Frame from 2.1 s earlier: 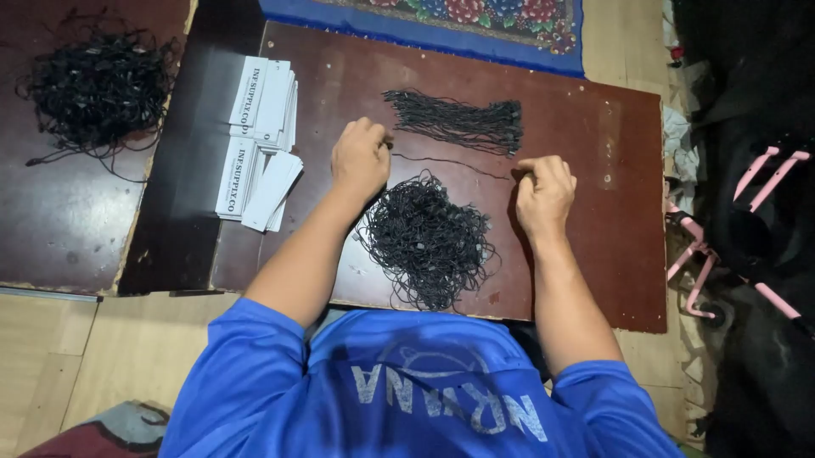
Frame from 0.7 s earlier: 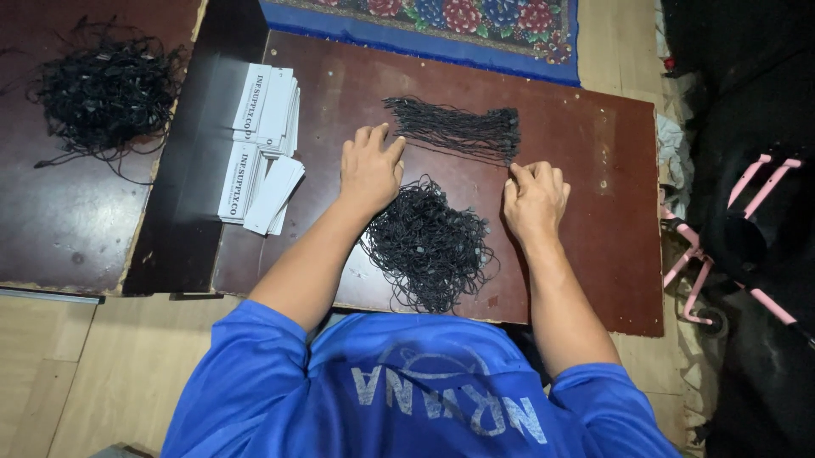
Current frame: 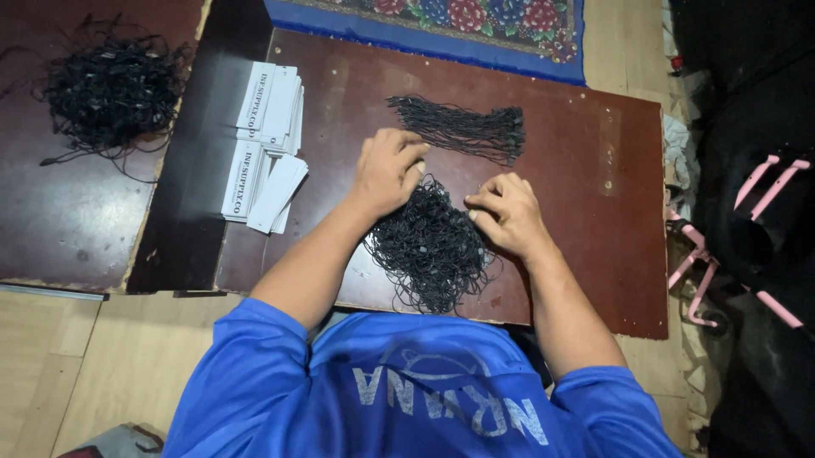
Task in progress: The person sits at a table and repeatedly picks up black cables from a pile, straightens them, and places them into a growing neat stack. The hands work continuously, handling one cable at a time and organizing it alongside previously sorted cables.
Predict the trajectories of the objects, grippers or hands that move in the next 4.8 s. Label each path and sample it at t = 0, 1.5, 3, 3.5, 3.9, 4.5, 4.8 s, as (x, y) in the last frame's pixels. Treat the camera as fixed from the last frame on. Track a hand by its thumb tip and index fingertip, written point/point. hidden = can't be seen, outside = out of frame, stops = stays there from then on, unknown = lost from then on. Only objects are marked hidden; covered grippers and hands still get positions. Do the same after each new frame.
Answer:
left hand: (422, 166)/(426, 152) (464, 226)/(463, 217) (464, 216)/(457, 214) (461, 205)/(453, 209) (460, 223)/(453, 215) (457, 209)/(456, 209) (453, 195)/(457, 202)
right hand: (472, 212)/(470, 203) (470, 203)/(471, 203) (463, 208)/(460, 206) (474, 202)/(479, 191) (455, 217)/(463, 215) (482, 197)/(479, 194) (482, 207)/(471, 203)

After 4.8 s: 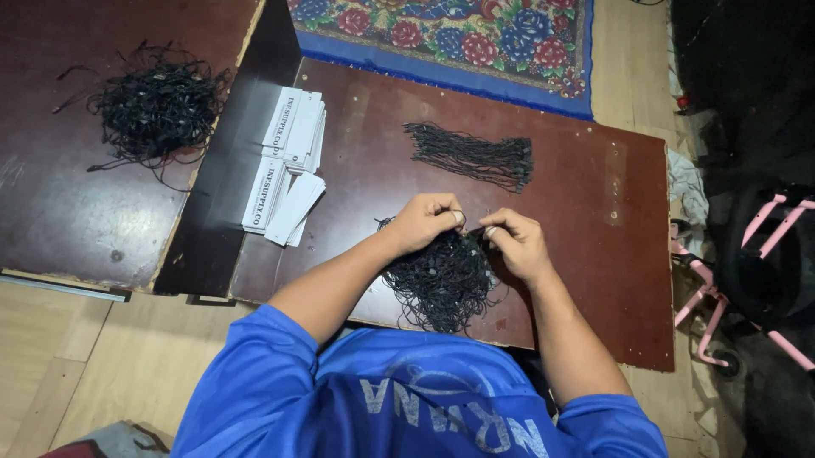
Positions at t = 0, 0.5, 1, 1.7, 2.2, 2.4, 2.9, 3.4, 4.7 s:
thin black cable: (469, 230) (471, 225) (484, 224) (474, 183) (468, 189) (467, 193) (468, 192) (470, 179) hidden
left hand: (464, 216)/(467, 223) (468, 216)/(475, 195) (471, 230)/(474, 231) (421, 168)/(423, 169) (415, 177)/(405, 176) (409, 176)/(403, 174) (411, 187)/(411, 188) (421, 194)/(416, 167) (447, 204)/(440, 175)
right hand: (491, 229)/(480, 224) (488, 224)/(483, 213) (502, 215)/(498, 209) (528, 202)/(528, 198) (523, 204)/(524, 201) (532, 203)/(529, 197) (529, 213)/(521, 210) (530, 211)/(523, 203) (495, 213)/(501, 194)

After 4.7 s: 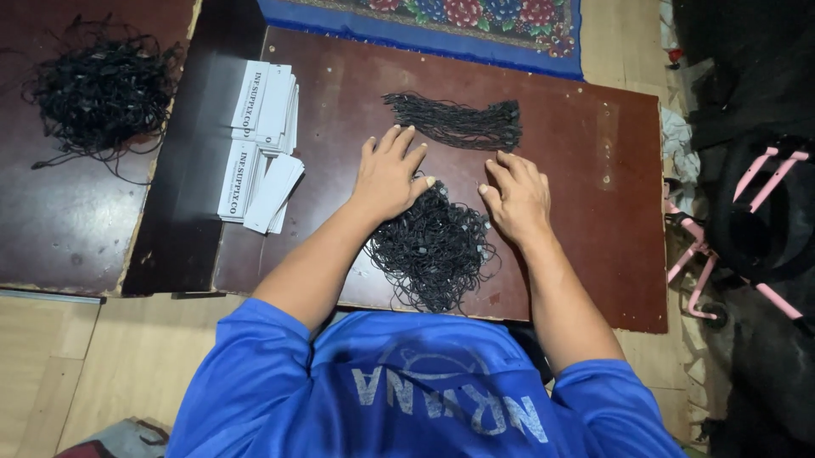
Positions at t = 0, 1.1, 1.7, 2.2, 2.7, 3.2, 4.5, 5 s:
thin black cable: hidden hidden hidden (462, 197) (466, 189) (469, 196) (460, 157) (455, 161)
left hand: (432, 180)/(424, 149) (445, 220)/(453, 175) (463, 209)/(464, 163) (458, 202)/(451, 204) (448, 183)/(449, 159) (458, 202)/(456, 203) (402, 147)/(391, 151) (400, 150)/(392, 150)
right hand: (483, 186)/(488, 165) (458, 202)/(472, 197) (462, 198)/(464, 197) (474, 192)/(470, 187) (497, 183)/(488, 177) (491, 184)/(488, 184) (522, 172)/(522, 168) (513, 175)/(513, 170)

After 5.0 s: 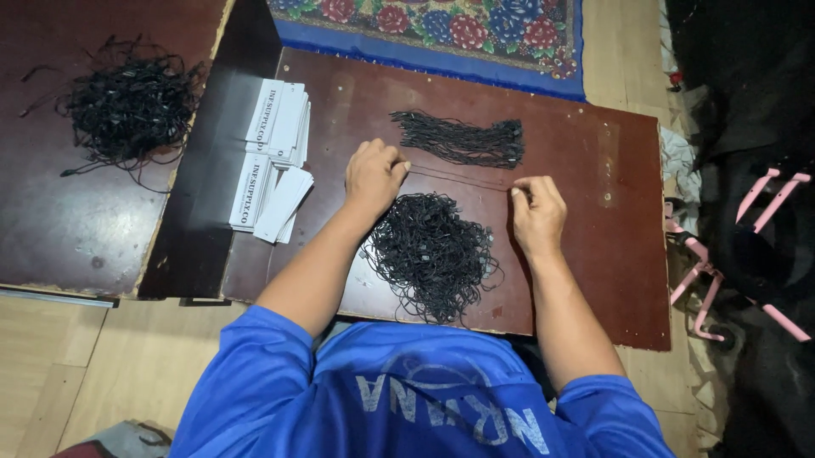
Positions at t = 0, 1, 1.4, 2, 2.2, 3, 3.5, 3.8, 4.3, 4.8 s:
left hand: (407, 165)/(399, 164) (401, 169)/(393, 169) (391, 162)/(385, 163) (401, 175)/(405, 170) (402, 177)/(406, 164) (417, 181)/(405, 148) (439, 189)/(438, 163) (454, 202)/(453, 171) (457, 207)/(455, 174) (443, 181)/(451, 166)
right hand: (517, 190)/(516, 185) (508, 195)/(508, 191) (520, 191)/(513, 183) (521, 198)/(510, 196) (521, 196)/(511, 192) (507, 195)/(515, 176) (485, 201)/(480, 185) (468, 202)/(470, 174) (474, 200)/(477, 179) (482, 195)/(483, 177)

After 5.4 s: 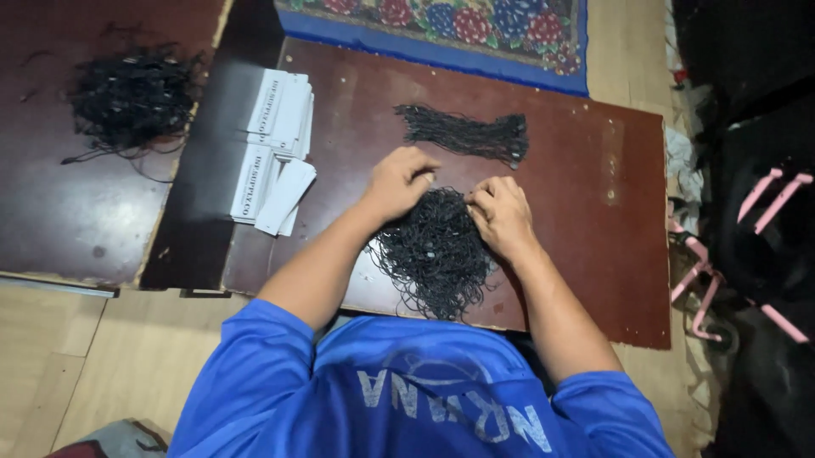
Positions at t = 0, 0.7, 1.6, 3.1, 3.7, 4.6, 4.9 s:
left hand: (433, 177)/(438, 170) (471, 211)/(471, 190) (476, 196)/(480, 180) (412, 158)/(408, 156) (399, 160)/(393, 157) (404, 171)/(408, 150) (406, 172)/(407, 146)
right hand: (469, 207)/(471, 202) (469, 212)/(480, 208) (468, 204)/(481, 206) (513, 185)/(513, 184) (514, 184)/(513, 181) (521, 192)/(518, 181) (519, 193)/(518, 178)

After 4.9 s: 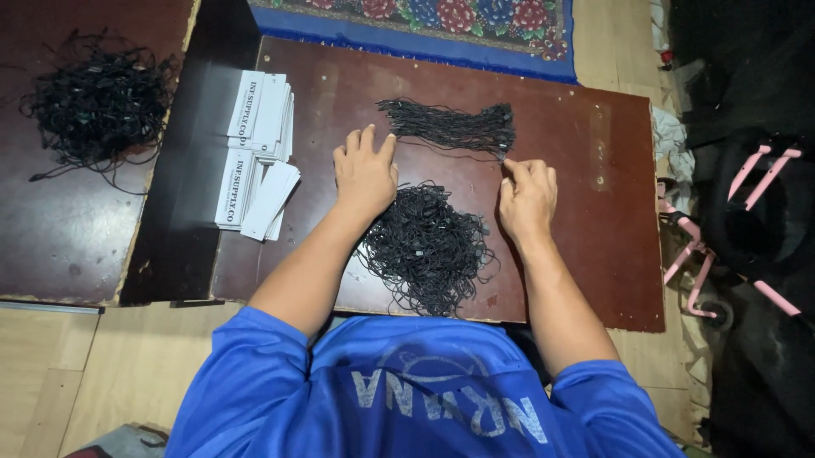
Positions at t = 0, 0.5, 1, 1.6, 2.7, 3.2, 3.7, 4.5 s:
left hand: (392, 168)/(391, 141) (447, 192)/(445, 167) (440, 178)/(438, 158) (441, 195)/(433, 183) (435, 197)/(424, 183) (443, 181)/(445, 168) (453, 205)/(451, 202) (450, 201)/(452, 201)
right hand: (507, 183)/(506, 168) (479, 186)/(477, 172) (475, 186)/(477, 166) (466, 199)/(461, 192) (457, 191)/(461, 196) (461, 196)/(456, 194) (467, 193)/(465, 190) (463, 199)/(460, 193)

